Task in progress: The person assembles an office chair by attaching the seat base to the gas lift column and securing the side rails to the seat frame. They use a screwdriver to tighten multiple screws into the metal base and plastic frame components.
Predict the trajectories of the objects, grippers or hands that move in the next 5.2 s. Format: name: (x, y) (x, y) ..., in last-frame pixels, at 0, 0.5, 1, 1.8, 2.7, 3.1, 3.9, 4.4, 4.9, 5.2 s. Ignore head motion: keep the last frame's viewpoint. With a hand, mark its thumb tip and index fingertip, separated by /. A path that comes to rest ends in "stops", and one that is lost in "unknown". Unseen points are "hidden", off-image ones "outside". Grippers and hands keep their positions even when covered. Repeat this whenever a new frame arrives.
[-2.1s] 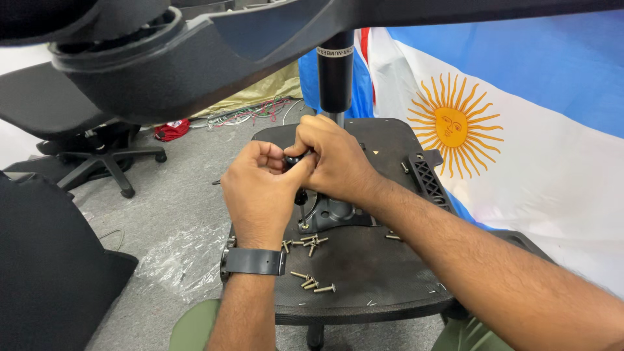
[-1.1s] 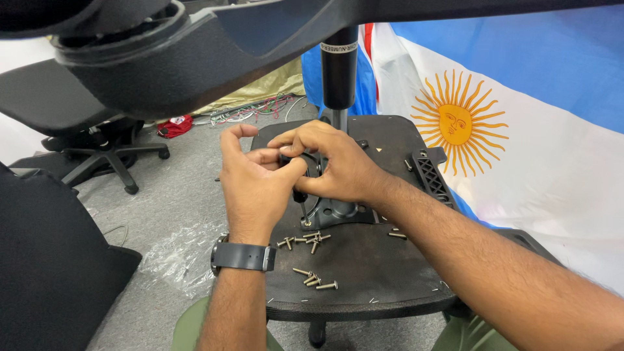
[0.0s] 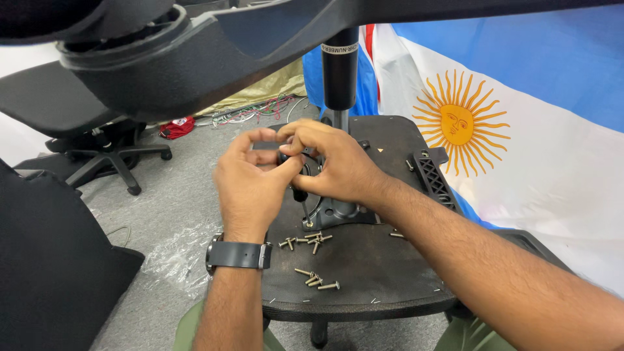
black-handled screwdriver: (298, 187) (296, 185) (298, 188) (298, 185) (307, 182) (373, 169) (423, 221) (449, 224) (474, 227) (481, 235)
left hand: (299, 155)/(275, 134) (306, 156)/(261, 140) (300, 156)/(285, 156) (289, 163)/(255, 139) (285, 166)/(289, 168) (298, 193)/(291, 206) (322, 238)/(323, 231) (322, 227)/(322, 217) (323, 227)/(324, 217) (331, 236)/(334, 228)
right hand: (291, 175)/(289, 150) (299, 171)/(284, 148) (285, 168)/(300, 156) (286, 179)/(289, 159) (303, 184)/(300, 145) (367, 145)/(385, 105) (393, 206)/(385, 194) (416, 195)/(431, 162) (419, 204)/(442, 184) (422, 211)/(448, 197)

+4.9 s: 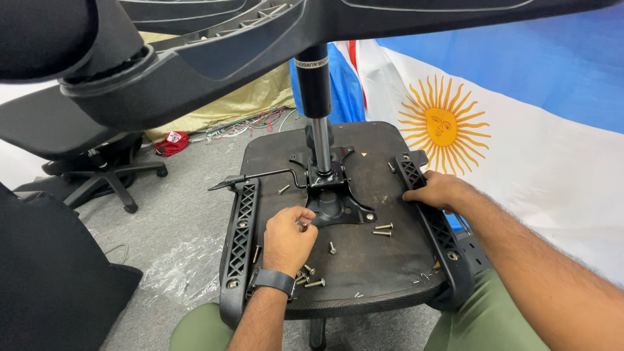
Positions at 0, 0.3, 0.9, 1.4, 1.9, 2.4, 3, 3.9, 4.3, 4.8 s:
black-handled screwdriver: (456, 218) (463, 225) (450, 228) (442, 243) (415, 242) (477, 244) (507, 248) (508, 259) (473, 248) (469, 244)
silver screw: (302, 225) (310, 233) (339, 231) (357, 234) (361, 234) (426, 221) (461, 236) (460, 244) (453, 230) (451, 218)
left hand: (310, 226)/(311, 218) (318, 234)/(321, 227) (344, 236)/(345, 226) (361, 236)/(363, 226) (371, 240)/(370, 222) (413, 224)/(416, 224) (467, 325)/(446, 238) (451, 321)/(430, 239) (452, 318)/(430, 237) (455, 317)/(436, 239)
right hand: (403, 200)/(425, 181) (405, 207)/(431, 191) (409, 193)/(423, 191) (402, 211)/(392, 210) (383, 236)/(383, 228) (434, 227)/(424, 221) (464, 236)/(460, 235) (465, 245)/(461, 243) (454, 224)/(452, 225) (450, 216)/(446, 217)

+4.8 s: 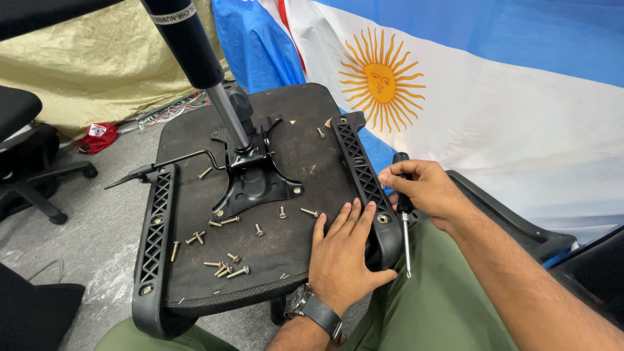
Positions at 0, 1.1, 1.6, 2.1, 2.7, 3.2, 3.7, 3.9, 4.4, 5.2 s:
black-handled screwdriver: (404, 203) (392, 185) (392, 189) (390, 192) (427, 227) (394, 188) (415, 183) (404, 162) (397, 159) (398, 160)
silver screw: (381, 179) (378, 166) (379, 171) (376, 176) (377, 219) stops
left hand: (392, 277)/(368, 203) (391, 275)/(371, 217) (391, 276)/(372, 226) (390, 272)/(374, 225) (388, 275)/(375, 230) (388, 274)/(373, 229) (389, 274)/(374, 229) (390, 276)/(372, 232) (390, 278)/(372, 233) (391, 274)/(372, 223)
right hand: (382, 178)/(381, 180) (386, 156)/(382, 161) (386, 164)/(382, 166) (385, 171)/(378, 171) (383, 214)/(379, 215) (381, 223)/(382, 215) (409, 178)/(397, 134) (401, 162)/(412, 99) (392, 163)/(405, 100) (398, 165)/(410, 105)

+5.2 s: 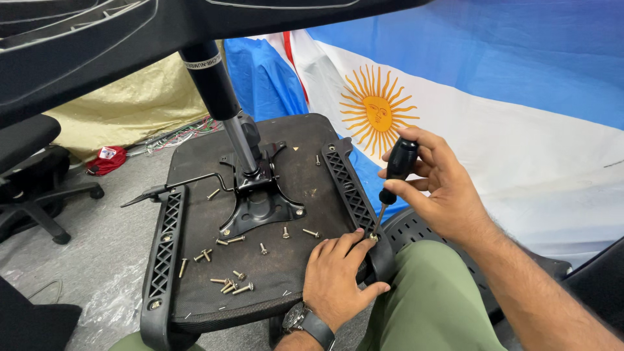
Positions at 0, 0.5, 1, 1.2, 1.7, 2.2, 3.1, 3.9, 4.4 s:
black-handled screwdriver: (393, 181) (381, 192) (381, 190) (381, 188) (385, 188) stops
left hand: (387, 290)/(370, 240) (386, 288)/(369, 240) (385, 288)/(370, 241) (385, 288)/(369, 242) (353, 238)/(343, 239) (353, 220)/(340, 226) (350, 219)/(342, 222) (344, 217)/(336, 222) (344, 213)/(337, 213)
right hand: (394, 186)/(404, 134) (374, 198)/(381, 159) (376, 200)/(390, 162) (375, 193)/(390, 162) (376, 188)/(399, 157) (378, 189)/(395, 157) (379, 187)/(393, 161) (382, 183)/(399, 158) (390, 183)/(402, 161)

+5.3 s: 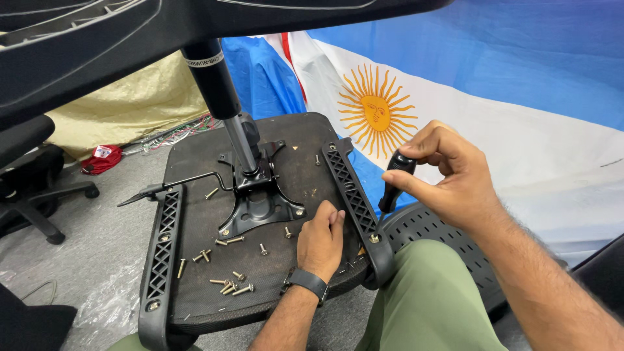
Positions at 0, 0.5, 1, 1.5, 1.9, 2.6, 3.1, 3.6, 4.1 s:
left hand: (343, 210)/(332, 221) (338, 211)/(331, 214) (341, 211)/(334, 212) (340, 211)/(332, 216) (346, 212)/(336, 217) (347, 214)/(337, 226) (374, 214)/(376, 200) (375, 219)/(371, 196) (386, 213)/(370, 190)
right hand: (390, 176)/(411, 160) (401, 180)/(413, 164) (385, 179)/(406, 160) (396, 182)/(408, 166) (388, 182)/(408, 163) (398, 182)/(405, 164) (390, 178)/(414, 160) (402, 184)/(410, 166) (384, 181)/(412, 164)

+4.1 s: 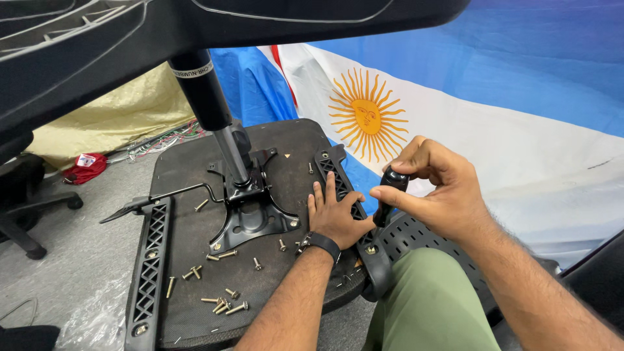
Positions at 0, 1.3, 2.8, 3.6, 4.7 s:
right hand: (376, 193)/(404, 175) (378, 194)/(404, 180) (390, 195)/(402, 176) (380, 187)/(405, 173) (381, 196)/(410, 180)

